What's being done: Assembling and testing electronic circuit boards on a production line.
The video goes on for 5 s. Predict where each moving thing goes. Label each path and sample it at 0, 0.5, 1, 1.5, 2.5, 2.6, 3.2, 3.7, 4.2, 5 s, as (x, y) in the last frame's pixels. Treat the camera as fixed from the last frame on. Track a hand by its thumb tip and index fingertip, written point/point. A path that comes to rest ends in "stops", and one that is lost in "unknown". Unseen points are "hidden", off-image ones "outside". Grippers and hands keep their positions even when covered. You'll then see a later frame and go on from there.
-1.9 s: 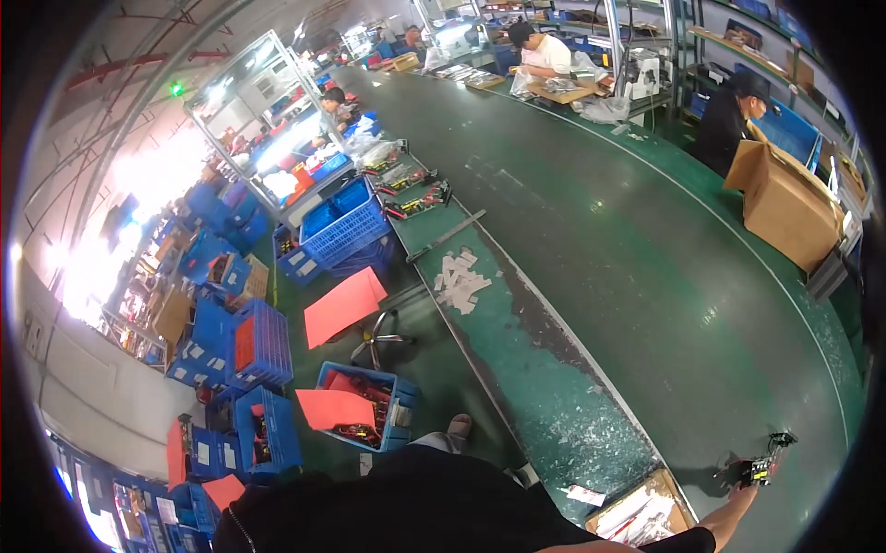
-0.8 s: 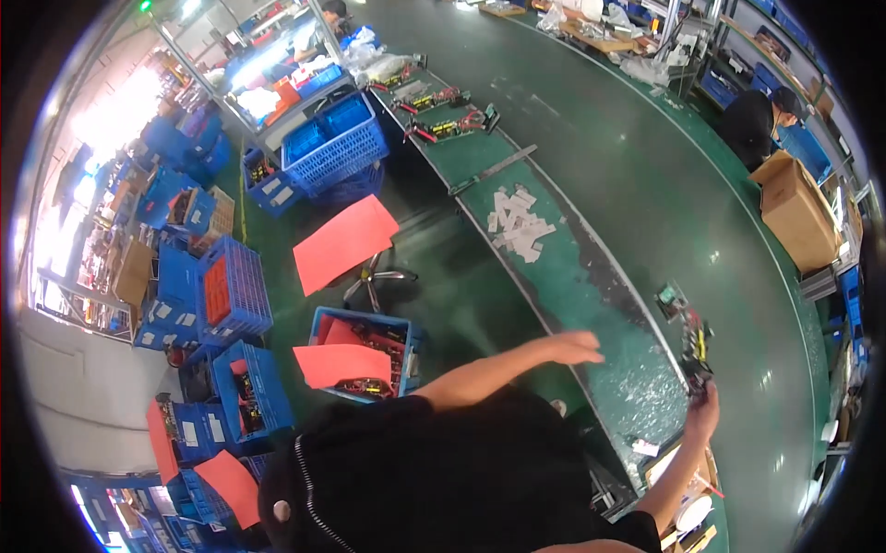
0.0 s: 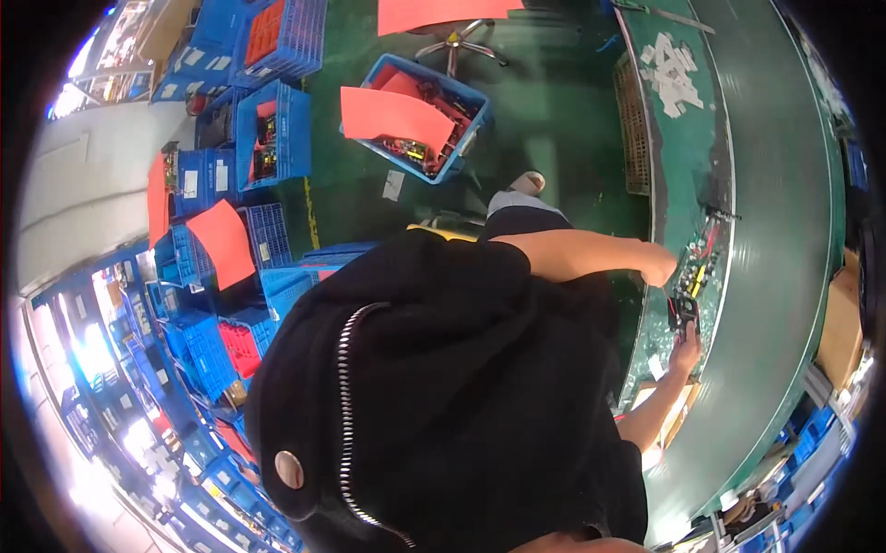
green circuit board assembly with black end panels: (696, 274) (705, 268) (698, 266) (700, 265) (689, 257) stops
left hand: (659, 280)/(655, 281) (677, 265)/(669, 265) (675, 265)/(665, 266) (674, 247)/(668, 241) (700, 221)/(698, 213) (705, 206)/(702, 200) (708, 207)/(702, 204) (709, 208)/(702, 204) (694, 187)/(690, 179) (679, 247)/(684, 243)
right hand: (690, 324)/(690, 321) (680, 282)/(691, 278) (676, 278)/(678, 279) (688, 272)/(690, 273) (680, 266)/(683, 267) (680, 264)/(683, 263) (678, 261)/(680, 262) (679, 264)/(680, 266) (688, 284)/(696, 291) (651, 354)/(647, 351)

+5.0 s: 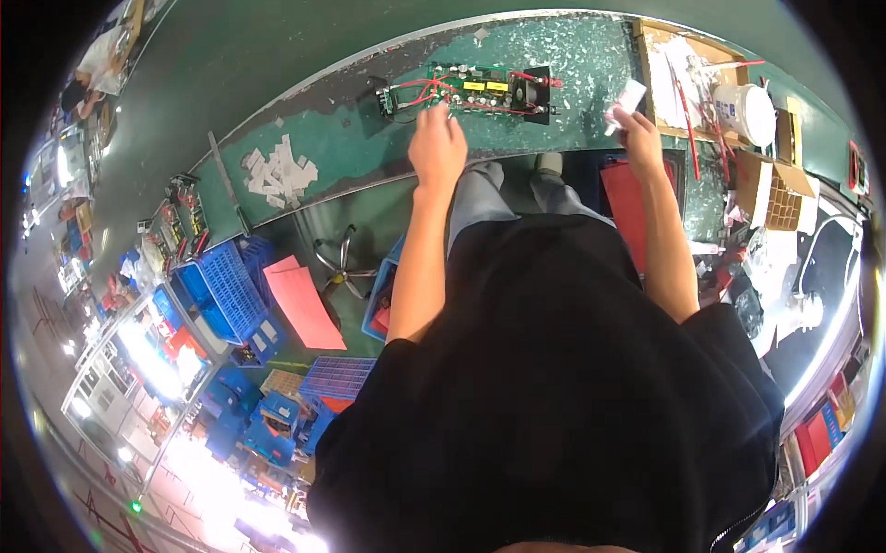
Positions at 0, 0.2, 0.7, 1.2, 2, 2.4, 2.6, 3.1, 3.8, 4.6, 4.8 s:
white glue tube: (626, 104) (654, 130) (538, 92) (515, 88) (504, 103) (502, 105) (506, 105) (503, 107) (525, 91) (496, 112) (499, 112)
left hand: (458, 121)/(452, 112) (473, 131)/(477, 112) (493, 155)/(492, 116) (496, 160)/(494, 119) (504, 164)/(498, 118) (501, 161)/(497, 118) (500, 161)/(496, 118) (501, 161)/(497, 118) (497, 159)/(492, 114) (496, 156)/(496, 132) (502, 163)/(501, 125)
right hand: (618, 109)/(616, 113) (636, 115)/(638, 112) (501, 81)/(504, 81) (482, 82)/(489, 80) (480, 94)/(488, 88) (485, 95)/(489, 87) (490, 98)/(491, 86) (488, 96)/(490, 89) (497, 83)/(499, 82) (484, 101)/(489, 91) (485, 101)/(490, 89)

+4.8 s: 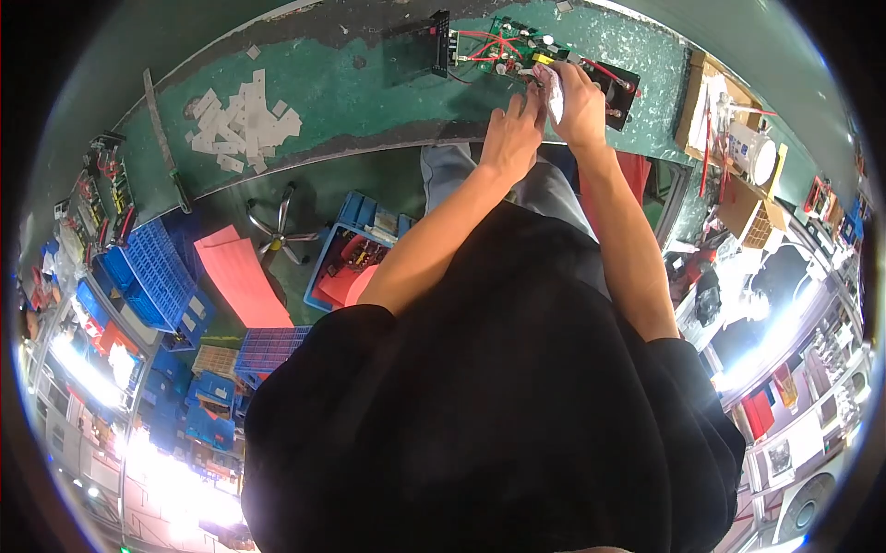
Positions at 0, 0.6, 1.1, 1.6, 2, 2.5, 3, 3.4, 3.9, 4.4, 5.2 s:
white glue tube: (551, 90) (545, 95) (661, 92) (628, 74) (668, 106) stops
left hand: (527, 140)/(539, 101) (527, 144)/(536, 106) (512, 126)/(515, 103) (426, 182)/(424, 179) (440, 186)/(437, 187) (526, 92)/(533, 33) (524, 83)/(533, 33) (526, 79)/(534, 37) (527, 79)/(535, 34) stops
right hand: (547, 76)/(554, 65) (543, 82)/(553, 69) (658, 82)/(649, 69) (635, 69)/(637, 67) (582, 84)/(599, 54) (566, 87)/(578, 43) (547, 91)/(561, 42) (545, 90)/(559, 42) (546, 86)/(559, 42) (553, 88)/(558, 45) (563, 84)/(556, 44)

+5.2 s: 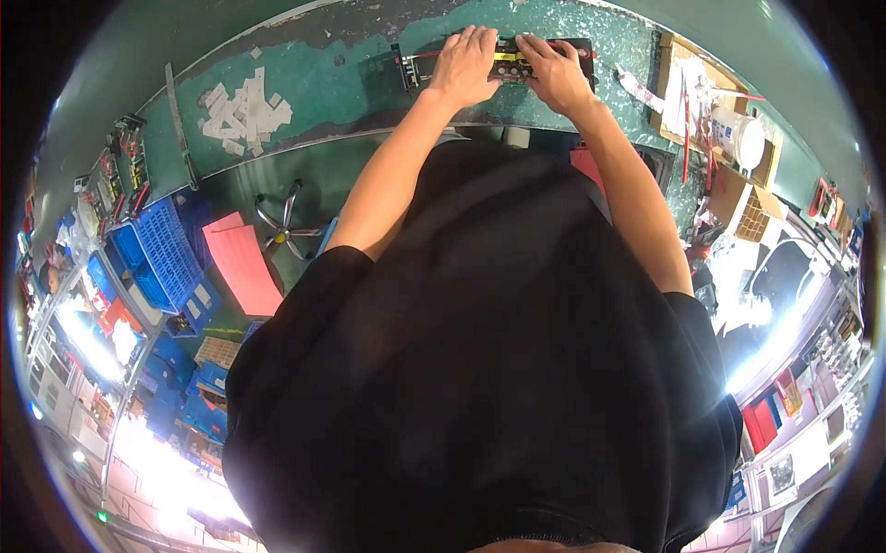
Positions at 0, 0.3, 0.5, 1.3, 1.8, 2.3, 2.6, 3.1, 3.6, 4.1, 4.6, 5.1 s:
green circuit board assembly with black end panels: (503, 61) (500, 59) (505, 60) (496, 58) (492, 54) (502, 63) (514, 67) (515, 76) (515, 75) (508, 72) stops
red-handled brush: (688, 134) (688, 134) (688, 134) (671, 127) (706, 124) (713, 143) (708, 153) (641, 116) (610, 95) (612, 119) (617, 121) (615, 109)
left hand: (500, 75)/(495, 30) (499, 73)/(494, 27) (509, 78)/(502, 30) (535, 64)/(569, 46) (538, 51)/(557, 36) (486, 17)/outside (515, 23)/outside (516, 32)/outside (518, 33)/outside (516, 32)/outside (514, 38)/outside (516, 43)/outside
right hand: (532, 74)/(520, 36) (529, 71)/(519, 36) (532, 81)/(534, 36) (684, 163)/(674, 156) (711, 123)/(712, 118) (709, 126)/(710, 124) (715, 151)/(714, 148) (665, 130)/(658, 124) (631, 102)/(620, 98) (634, 126)/(624, 122) (629, 126)/(622, 120) (617, 117)/(620, 111)

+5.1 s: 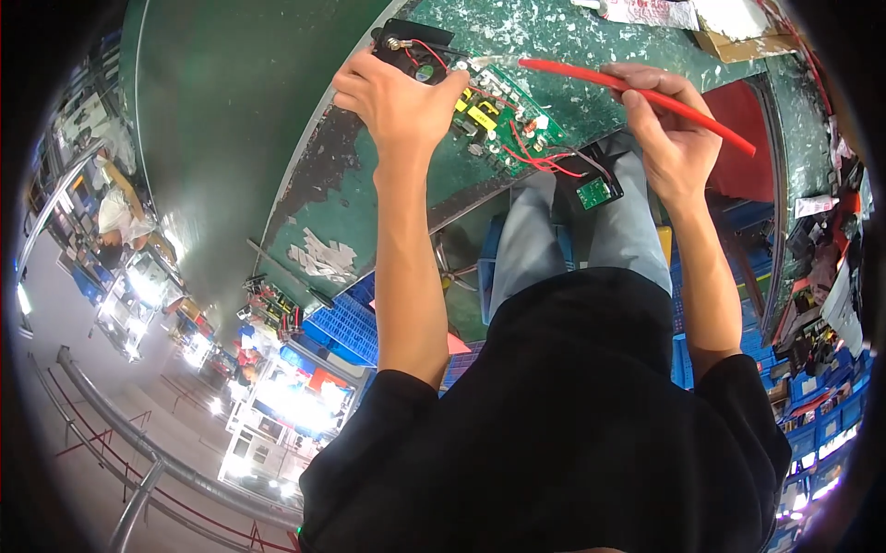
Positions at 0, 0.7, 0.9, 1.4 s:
red-handled brush: (620, 86) (627, 113) (650, 111) (644, 104)
right hand: (634, 94)/(633, 80) (638, 117)/(638, 107) (665, 116)/(662, 109) (669, 101)/(659, 97)

